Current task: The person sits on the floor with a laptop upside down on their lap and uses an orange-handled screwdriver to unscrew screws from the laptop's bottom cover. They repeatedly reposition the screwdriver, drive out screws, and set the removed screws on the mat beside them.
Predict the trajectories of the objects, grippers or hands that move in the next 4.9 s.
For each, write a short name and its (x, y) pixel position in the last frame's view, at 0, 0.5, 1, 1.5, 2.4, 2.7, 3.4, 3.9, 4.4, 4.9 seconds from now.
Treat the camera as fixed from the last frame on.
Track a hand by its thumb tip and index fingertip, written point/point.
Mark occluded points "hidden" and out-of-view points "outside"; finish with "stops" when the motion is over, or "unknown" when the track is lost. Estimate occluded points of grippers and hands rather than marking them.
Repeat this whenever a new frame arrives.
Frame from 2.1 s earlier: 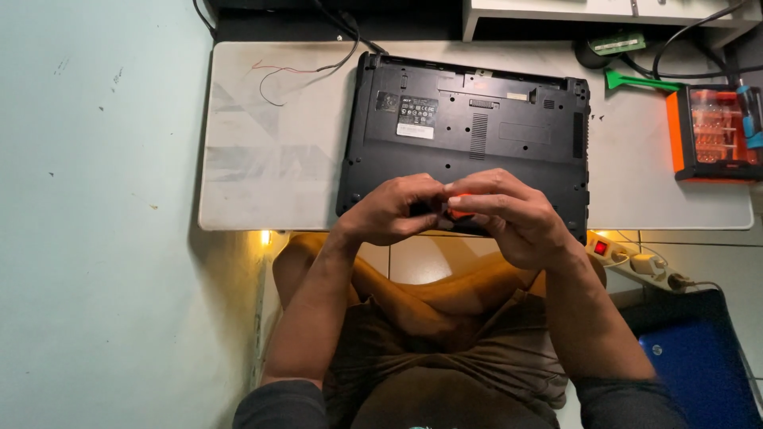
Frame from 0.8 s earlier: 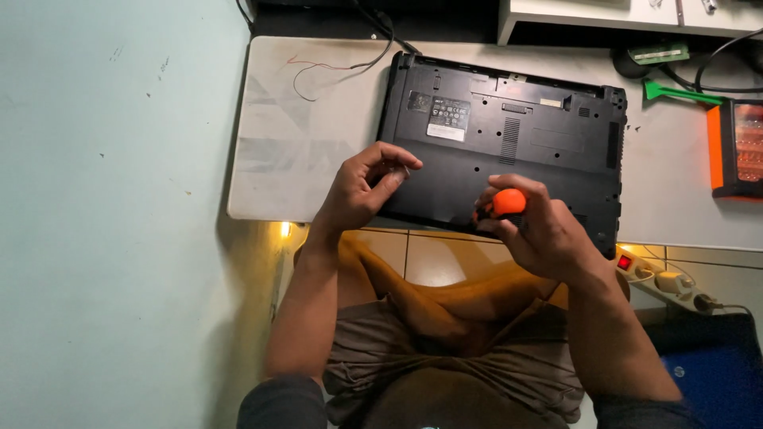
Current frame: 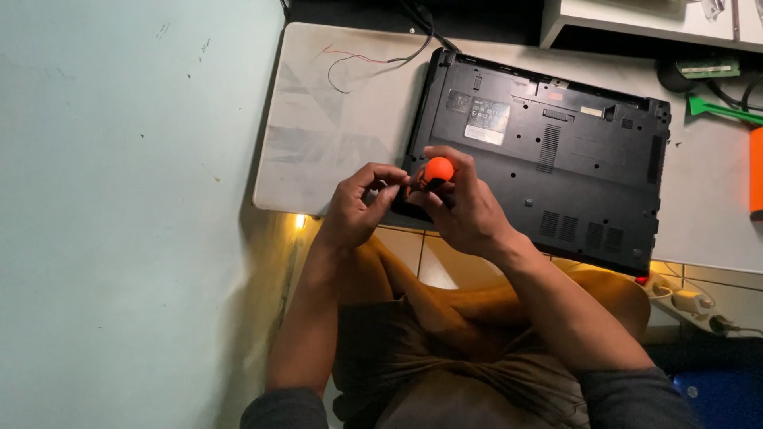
black laptop: (540, 155) (540, 155) (540, 155) (540, 155) (540, 155) (540, 155) (540, 155) (540, 155) (538, 157) (521, 164)
orange-handled screwdriver: (430, 176) (413, 187) (413, 186) (410, 189) (407, 193) (407, 196) (407, 187) (501, 149) (687, 231) (629, 278)
left hand: (394, 188)/(402, 176) (398, 198)/(397, 188) (396, 200)/(396, 190) (396, 203)/(398, 189) (400, 204)/(401, 195) (399, 203)/(398, 191) (404, 207)/(402, 177) (419, 224)/(409, 164) (468, 129)/(423, 79) (454, 80)/(440, 49)
right hand: (422, 197)/(432, 151) (407, 208)/(410, 161) (410, 205)/(410, 161) (411, 206)/(402, 168) (428, 198)/(395, 176) (408, 219)/(383, 180) (402, 216)/(409, 154) (484, 179)/(526, 103) (684, 232)/(724, 214) (616, 289)/(652, 262)

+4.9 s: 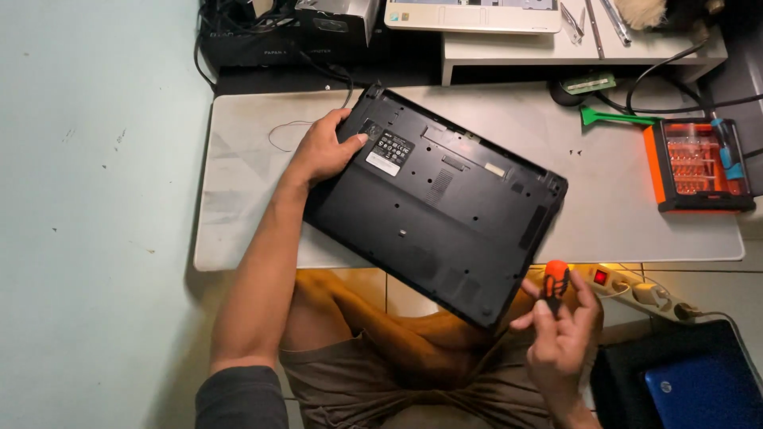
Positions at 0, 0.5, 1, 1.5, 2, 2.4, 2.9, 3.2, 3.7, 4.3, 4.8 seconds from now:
black laptop: (435, 200) (411, 212) (428, 219) (451, 205) (451, 193) (446, 192) (454, 184) stops
orange-handled screwdriver: (553, 292) (608, 225) (588, 276) (579, 301) (575, 287) (604, 211) (487, 108) (459, 102) (446, 120) (446, 132) (443, 133)
left hand: (362, 137)/(346, 111) (341, 197)/(288, 168) (358, 205)/(320, 175) (384, 163)/(369, 126) (382, 149)/(371, 113) (381, 138)/(377, 114) (444, 152)/(450, 142) (431, 149)/(431, 141) (426, 150)/(428, 144) (432, 154)/(438, 144) (436, 156)/(443, 145)
right hand: (543, 305)/(571, 273) (590, 236)/(632, 211) (565, 284)/(600, 261) (563, 311)/(594, 284) (563, 294)/(588, 267) (603, 222)/(588, 205) (477, 120)/(488, 93) (441, 131)/(475, 69) (437, 148)/(447, 88) (439, 139)/(443, 111) (444, 140)/(435, 115)

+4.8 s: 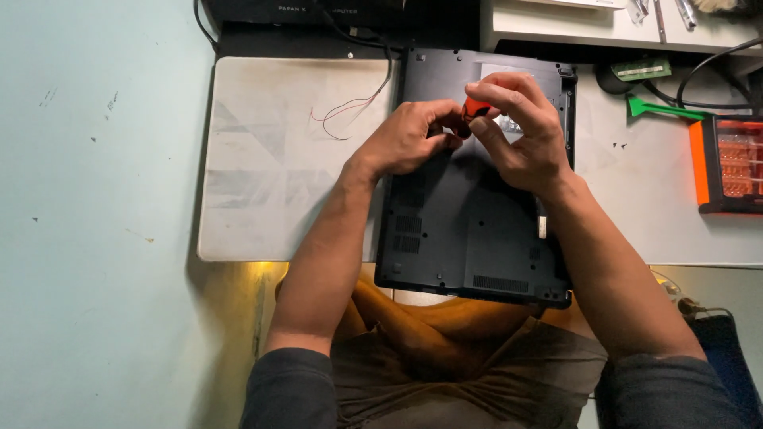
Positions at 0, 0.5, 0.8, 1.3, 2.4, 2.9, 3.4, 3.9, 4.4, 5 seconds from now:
right hand: (475, 121)/(471, 90) (473, 115)/(478, 100) (485, 114)/(475, 74) (461, 137)/(473, 81) (481, 114)/(469, 81) (480, 110)/(463, 85) (483, 115)/(470, 85) (488, 112)/(473, 84) (469, 128)/(473, 83) (468, 128)/(471, 94)

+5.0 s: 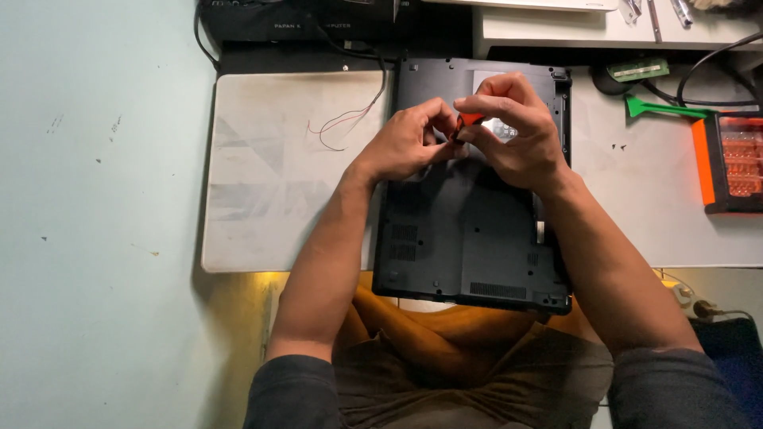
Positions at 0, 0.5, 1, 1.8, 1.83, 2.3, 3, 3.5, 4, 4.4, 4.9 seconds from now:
orange-handled screwdriver: (466, 123) (464, 122) (465, 126) (464, 128) (464, 128) (465, 124) (495, 106) (461, 173) (448, 195) (433, 224) (431, 232)
left hand: (466, 153)/(453, 131) (452, 145)/(461, 132) (457, 149)/(459, 135) (456, 154)/(458, 134) (455, 154)/(458, 132) (460, 151)/(447, 133) (456, 139)/(453, 124) (437, 108)/(433, 108) stops
right hand: (460, 139)/(461, 107) (474, 126)/(459, 98) (470, 131)/(462, 109) (478, 130)/(462, 106) (478, 130)/(461, 106) (455, 149)/(463, 85) (501, 101)/(516, 71) (449, 189)/(471, 129) (437, 222)/(457, 157) (427, 245)/(437, 197) (428, 251)/(427, 210)

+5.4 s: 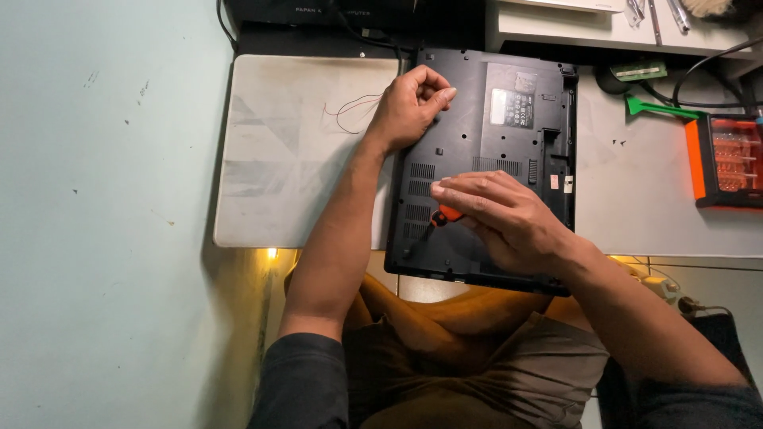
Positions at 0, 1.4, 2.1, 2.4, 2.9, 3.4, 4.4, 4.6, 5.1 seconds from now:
left hand: (453, 92)/(446, 93) (421, 223)/(425, 210) (429, 230)/(428, 209) (423, 228)/(421, 203) (425, 224)/(424, 206) (425, 226)/(423, 208) (428, 231)/(432, 217) (425, 227)/(424, 205) (424, 224)/(430, 212)
right hand: (463, 217)/(436, 195) (446, 230)/(425, 196) (453, 217)/(422, 192) (434, 233)/(421, 202) (434, 235)/(423, 205) (442, 234)/(421, 199) (448, 215)/(428, 195) (437, 243)/(428, 204) (453, 212)/(426, 201)

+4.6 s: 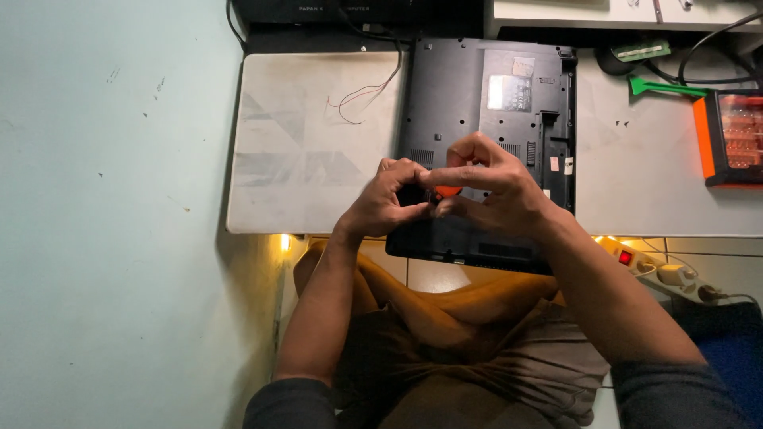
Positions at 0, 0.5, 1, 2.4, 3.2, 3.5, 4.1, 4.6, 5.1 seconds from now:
left hand: (430, 209)/(429, 188) (429, 204)/(434, 193) (428, 207)/(429, 184) (433, 212)/(426, 191) (426, 210)/(424, 187) (427, 208)/(431, 192) (428, 209)/(431, 191) (428, 208)/(422, 186) (386, 189)/(392, 178)
right hand: (439, 218)/(428, 179) (454, 189)/(426, 176) (441, 211)/(427, 176) (436, 228)/(417, 182) (437, 213)/(418, 181) (449, 193)/(417, 171) (450, 196)/(419, 179) (437, 210)/(414, 173) (436, 205)/(435, 145)

